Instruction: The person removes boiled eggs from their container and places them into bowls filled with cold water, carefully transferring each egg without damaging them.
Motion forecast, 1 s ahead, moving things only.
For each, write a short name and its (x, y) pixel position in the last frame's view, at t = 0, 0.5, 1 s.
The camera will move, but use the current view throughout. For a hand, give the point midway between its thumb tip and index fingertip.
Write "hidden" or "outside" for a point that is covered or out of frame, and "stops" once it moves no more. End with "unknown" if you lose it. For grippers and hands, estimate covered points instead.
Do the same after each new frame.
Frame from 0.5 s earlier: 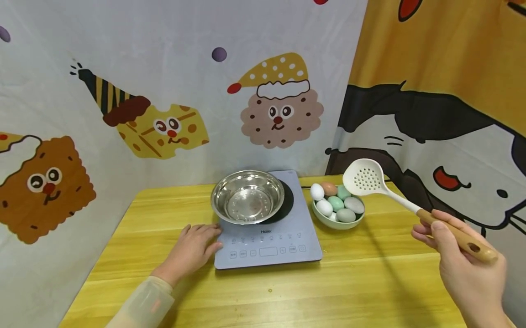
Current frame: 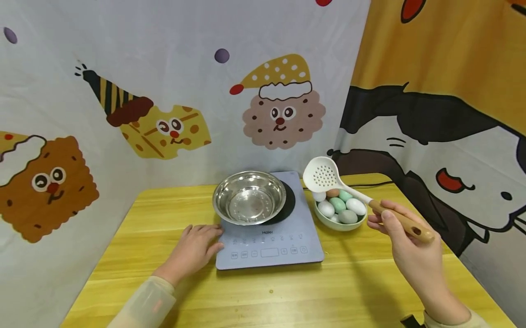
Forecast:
white slotted spoon with wooden handle: (362, 198) (379, 194) (413, 204)
left hand: (223, 239) (223, 239) (200, 243)
right hand: (387, 210) (406, 201) (441, 204)

